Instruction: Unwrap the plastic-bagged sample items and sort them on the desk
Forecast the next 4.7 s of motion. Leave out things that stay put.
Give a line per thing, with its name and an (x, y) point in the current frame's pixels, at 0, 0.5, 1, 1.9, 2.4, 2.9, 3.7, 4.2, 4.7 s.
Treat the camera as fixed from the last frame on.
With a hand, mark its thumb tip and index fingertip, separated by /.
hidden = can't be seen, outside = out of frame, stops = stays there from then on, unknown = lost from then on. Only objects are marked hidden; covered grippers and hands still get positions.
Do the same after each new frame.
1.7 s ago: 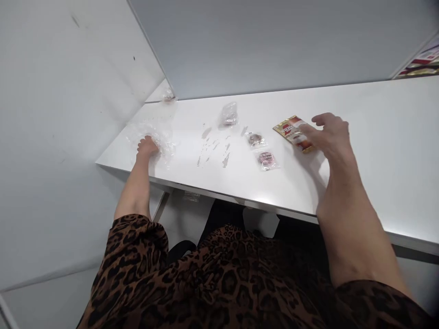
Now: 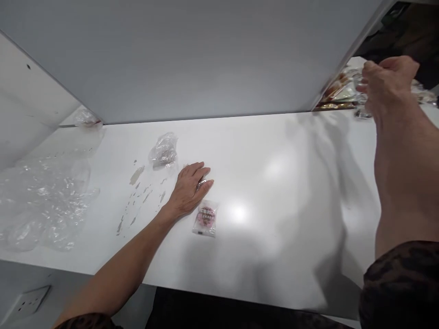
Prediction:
small clear sachet with brown item: (202, 182) hidden hidden (216, 193) (400, 153) hidden hidden hidden hidden
small printed sachet with pink item: (206, 218) (206, 218) (212, 208) (219, 200) (417, 154) hidden hidden hidden hidden
small clear plastic bag wrapping: (164, 151) (164, 151) (164, 151) (164, 151) (164, 151) (164, 151) (179, 157) (212, 183) (212, 180)
left hand: (209, 181)/(212, 172) (214, 181)/(212, 171) (207, 170)/(208, 158) (213, 179)/(220, 165) (207, 171)/(211, 165) (207, 173)/(210, 168) (172, 154)/(173, 155) (200, 163)/(200, 170) (200, 168)/(209, 168)

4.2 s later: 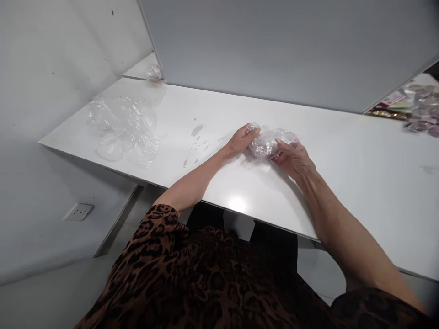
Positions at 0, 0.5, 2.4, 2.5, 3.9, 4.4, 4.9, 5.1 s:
small clear plastic bag wrapping: (268, 144) (262, 146) (287, 141) (285, 137) (237, 128) (264, 134) (263, 129) (262, 129)
small clear sachet with pink round item: hidden hidden (281, 146) (277, 142) (240, 130) (259, 147) stops
left hand: (264, 125)/(256, 134) (257, 132)/(260, 136) (268, 143)/(264, 141) (265, 138)/(262, 136) (234, 124)/(247, 120) (258, 131)/(269, 128) (258, 130)/(266, 121) (254, 130)/(259, 124)
right hand: (276, 140)/(278, 133) (273, 137)/(278, 142) unknown

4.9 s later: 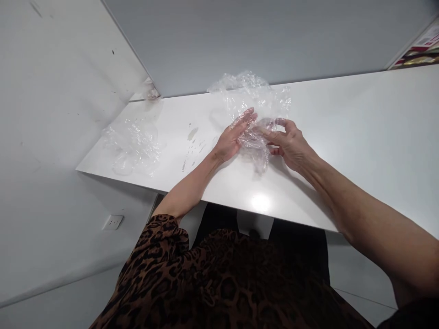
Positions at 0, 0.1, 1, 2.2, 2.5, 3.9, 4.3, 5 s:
large crumpled clear plastic wrap: (132, 148) (132, 148) (132, 148) (132, 148) (132, 148) (132, 148) (139, 148) (188, 155)
small clear plastic bag wrapping: (252, 119) (253, 119) (242, 140) (236, 135) (238, 130) hidden (149, 138) hidden
small clear sachet with pink round item: (252, 139) (253, 138) (285, 135) stops
left hand: (247, 121)/(253, 110) (244, 122)/(249, 115) (239, 137)/(248, 118) (210, 107)/(219, 93) (218, 99)/(228, 82) unknown
right hand: (259, 133)/(272, 123) (264, 133)/(278, 122) (277, 120)/(282, 109) (279, 124)/(291, 127) (291, 119)/(302, 109) (273, 135)/(267, 127) (268, 144)/(263, 137) (238, 166)/(242, 127)

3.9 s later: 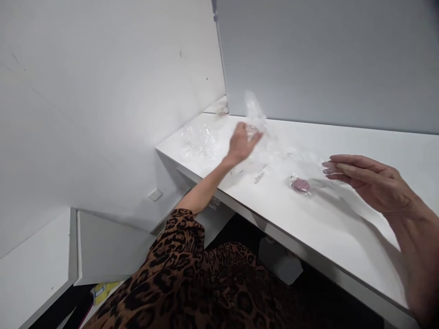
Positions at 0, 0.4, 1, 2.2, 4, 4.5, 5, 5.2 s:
large crumpled clear plastic wrap: (200, 142) (202, 144) (242, 161) (293, 185) (337, 174) (291, 204) (266, 181) (270, 184)
right hand: (337, 168)/(331, 160) (327, 175)/(323, 169) (289, 183)/(306, 151) (287, 182)/(307, 178) (342, 149)/(344, 145) unknown

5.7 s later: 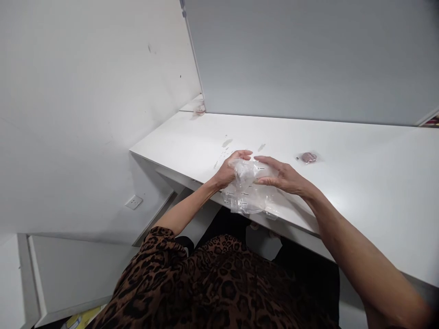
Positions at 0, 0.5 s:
large crumpled clear plastic wrap: (248, 183) (255, 156)
right hand: (254, 181)/(250, 160) (265, 159)/(273, 148)

